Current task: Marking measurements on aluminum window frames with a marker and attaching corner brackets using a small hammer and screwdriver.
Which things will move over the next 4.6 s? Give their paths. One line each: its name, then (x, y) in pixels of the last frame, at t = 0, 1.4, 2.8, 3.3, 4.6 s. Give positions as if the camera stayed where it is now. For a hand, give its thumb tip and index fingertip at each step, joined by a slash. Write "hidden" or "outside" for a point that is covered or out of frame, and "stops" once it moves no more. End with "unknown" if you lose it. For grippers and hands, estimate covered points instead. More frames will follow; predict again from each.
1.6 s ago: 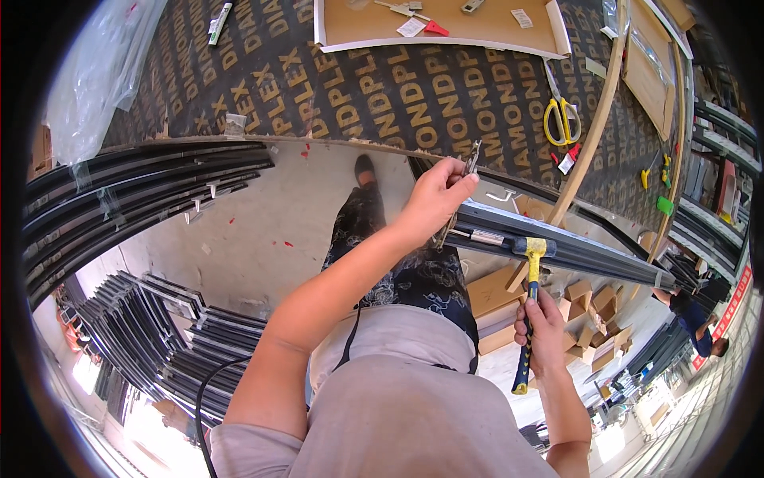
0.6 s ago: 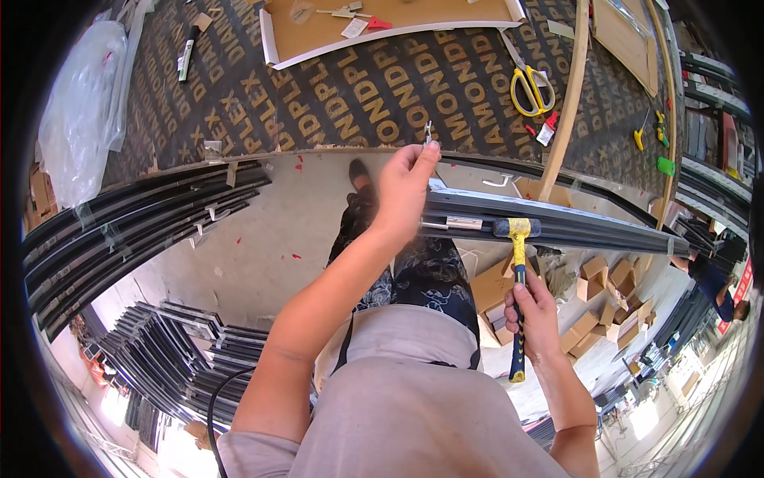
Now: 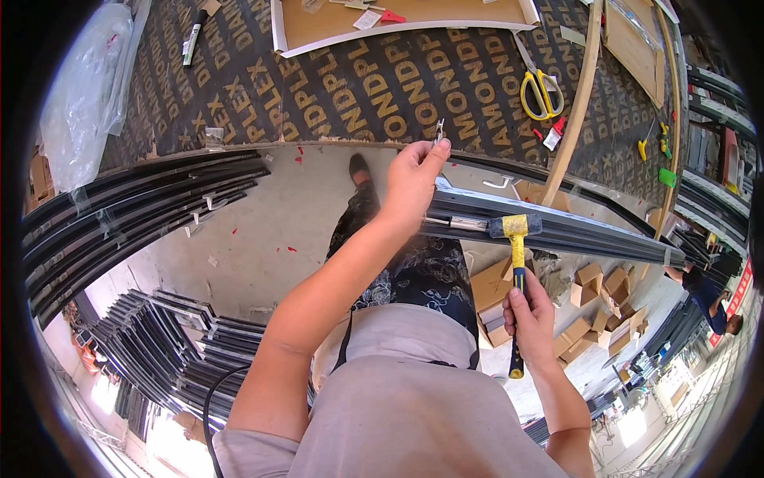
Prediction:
yellow and black mallet: (518, 275) (533, 284) (512, 225) (477, 97) (476, 106)
left hand: (446, 142)/(448, 157) (441, 140)/(445, 157) (413, 199)/(425, 214) (338, 144)/(392, 128) (265, 59)/(242, 42)
right hand: (513, 290)/(517, 266) (532, 282)/(527, 269) (511, 253)/(522, 228) (497, 128)/(499, 105) (418, 159)/(406, 121)

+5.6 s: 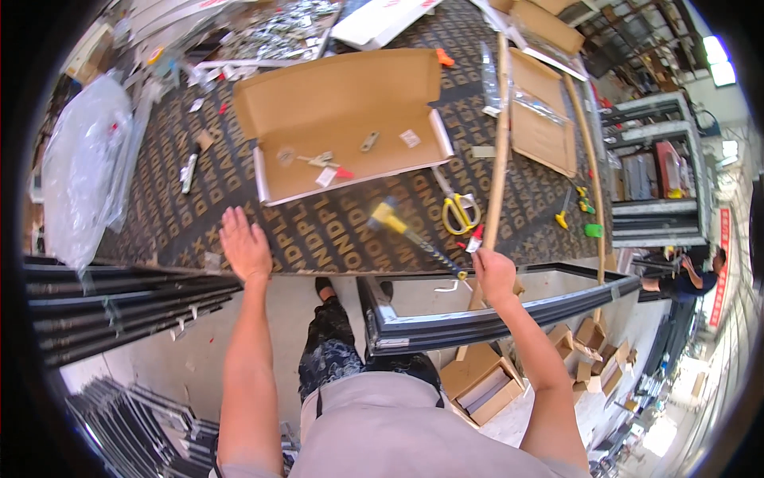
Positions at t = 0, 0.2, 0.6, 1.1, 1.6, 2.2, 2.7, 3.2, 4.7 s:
yellow T-handle hex key: (562, 216) (562, 216) (561, 207) (513, 272) (398, 374) (400, 376) (396, 375) (393, 379) (389, 383)
dark aluminum window frame: (495, 320) (495, 320) (495, 320) (495, 320) (495, 320) (482, 317) (480, 318) (479, 319) (475, 325)
left hand: (251, 228)/(234, 209) (242, 234)/(226, 216) (248, 227)/(231, 209) (253, 224)/(236, 207) (332, 308)/(332, 294) (375, 337)/(376, 317) stops
right hand: (472, 256)/(479, 257) (514, 240)/(518, 228) (556, 223)/(557, 208) (515, 280)/(519, 266) (426, 374)/(423, 364) (431, 373)/(427, 365) (426, 371)/(424, 363) (430, 376)/(420, 367) (407, 367)/(413, 354)

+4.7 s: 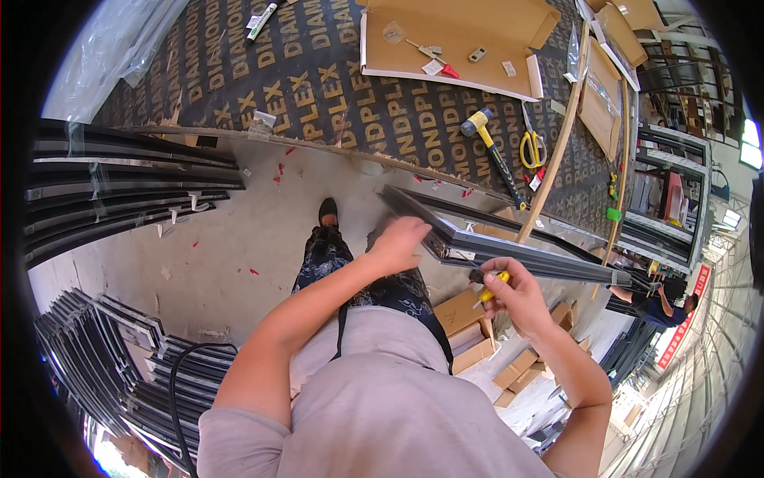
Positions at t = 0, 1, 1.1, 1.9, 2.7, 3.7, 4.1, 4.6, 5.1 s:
left hand: (418, 250)/(427, 229) (485, 285)/(490, 272) (485, 286)/(489, 273) (483, 286)/(485, 276) (417, 214)/(418, 214) (421, 220)/(421, 216) (418, 222)/(422, 220) (412, 252)/(420, 233) (411, 253)/(417, 238)
right hand: (488, 279)/(486, 268) (495, 301)/(496, 271) (487, 305)/(492, 275) (504, 302)/(505, 270) (498, 269)/(490, 269) (498, 306)/(488, 281) (500, 304)/(491, 278) (497, 308)/(489, 290) (486, 308)/(483, 294)

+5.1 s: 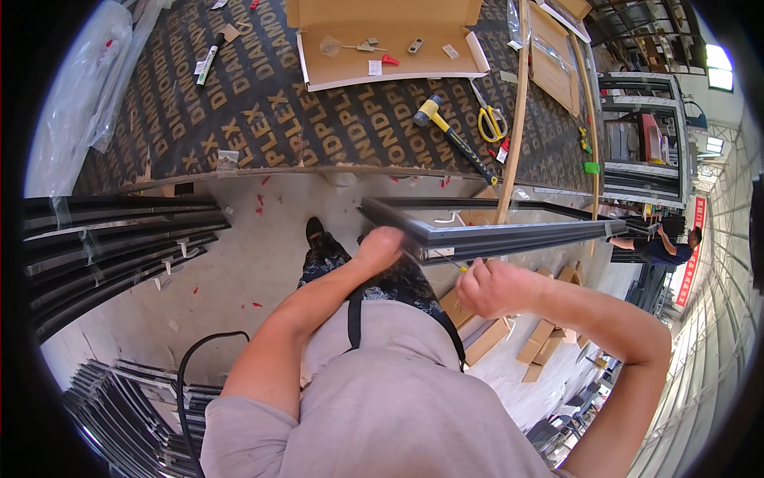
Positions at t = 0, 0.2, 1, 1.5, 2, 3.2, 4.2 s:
yellow T-handle hex key: (462, 269) (468, 253) (478, 258) (475, 256) (473, 253) (483, 257) (484, 250)
dark aluminum window frame: (507, 239) (502, 230) (504, 224) (506, 225) (501, 227) (508, 227) (533, 226)
left hand: (397, 252)/(399, 236) (398, 242)/(399, 228) (398, 241)/(396, 215) (402, 239)/(400, 219) (400, 239)/(399, 219) (420, 252)/(423, 243) (462, 251)/(469, 246)
right hand: (476, 287)/(469, 275) (471, 258)/(483, 256) (493, 275)/(471, 238) (492, 252)/(481, 236) (468, 270)/(487, 262) (494, 271)/(493, 255) (485, 247)/(488, 219)

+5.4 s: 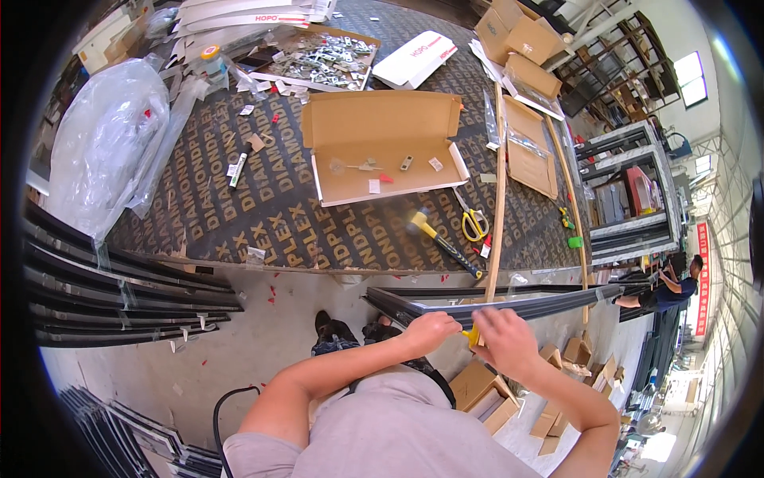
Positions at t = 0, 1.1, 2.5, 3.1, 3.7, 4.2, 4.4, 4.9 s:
yellow T-handle hex key: (473, 335) (471, 340) (467, 326) (498, 281) hidden hidden hidden hidden
dark aluminum window frame: (519, 306) (519, 306) (496, 312) (500, 303) (509, 295) stops
small rectangular metal block: (407, 163) (407, 163) (407, 163) (407, 163) (402, 145) (378, 149) (367, 159) (377, 75)
metal latch piece with rod: (364, 166) (364, 166) (364, 166) (364, 166) (357, 171) (351, 174) (348, 153) hidden
left hand: (448, 335)/(456, 330) (454, 333)/(455, 329) (420, 338)/(420, 312) (417, 326)/(414, 306) (362, 171)/(365, 156) (344, 174)/(345, 167) (342, 155)/(340, 150) (330, 41)/(324, 30)
right hand: (480, 340)/(478, 315) (474, 325)/(471, 321) (456, 329)/(466, 332) (490, 284)/(492, 275) (413, 155)/(416, 146) (381, 153)/(389, 150) (372, 164)/(376, 159) (368, 80)/(371, 82)

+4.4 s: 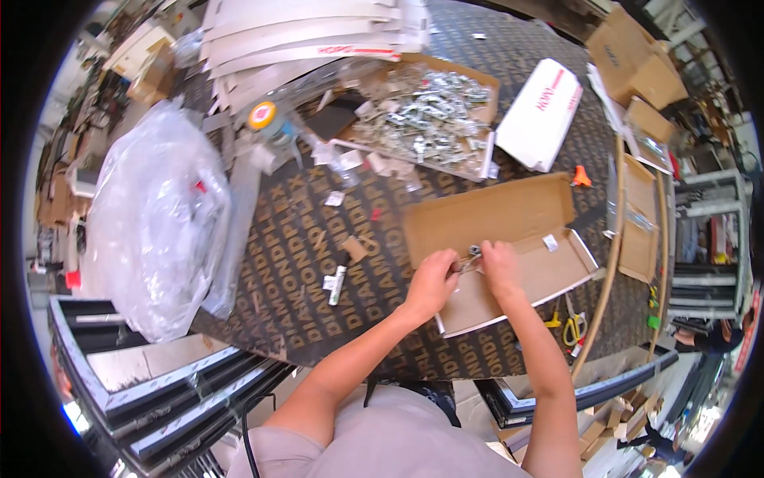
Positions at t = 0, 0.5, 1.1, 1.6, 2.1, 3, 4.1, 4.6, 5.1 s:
open flat cardboard box: (497, 249) (497, 249) (497, 249) (497, 249) (480, 248) (464, 258) (501, 234) (524, 214) hidden
small rectangular metal block: (476, 251) (503, 173) hidden hidden hidden hidden hidden hidden hidden
small red plastic piece: (494, 256) (494, 256) (494, 256) (494, 256) (486, 258) (460, 282) (510, 200) (406, 279) (429, 220)
left hand: (455, 273)/(453, 268) (437, 114)/(424, 91) (310, 227)/(307, 222) (364, 245)/(365, 256) (409, 281)/(398, 282) (352, 299)/(361, 294) (410, 299)/(423, 301) (403, 257)/(416, 263) (285, 213)/(274, 210)
right hand: (481, 258)/(487, 254) (493, 186)/(493, 178) (456, 257)/(459, 243) (479, 281)/(490, 270) (548, 285)/(560, 275) (565, 276)/(550, 267) (529, 317)/(525, 300) (537, 302)/(537, 286) outside

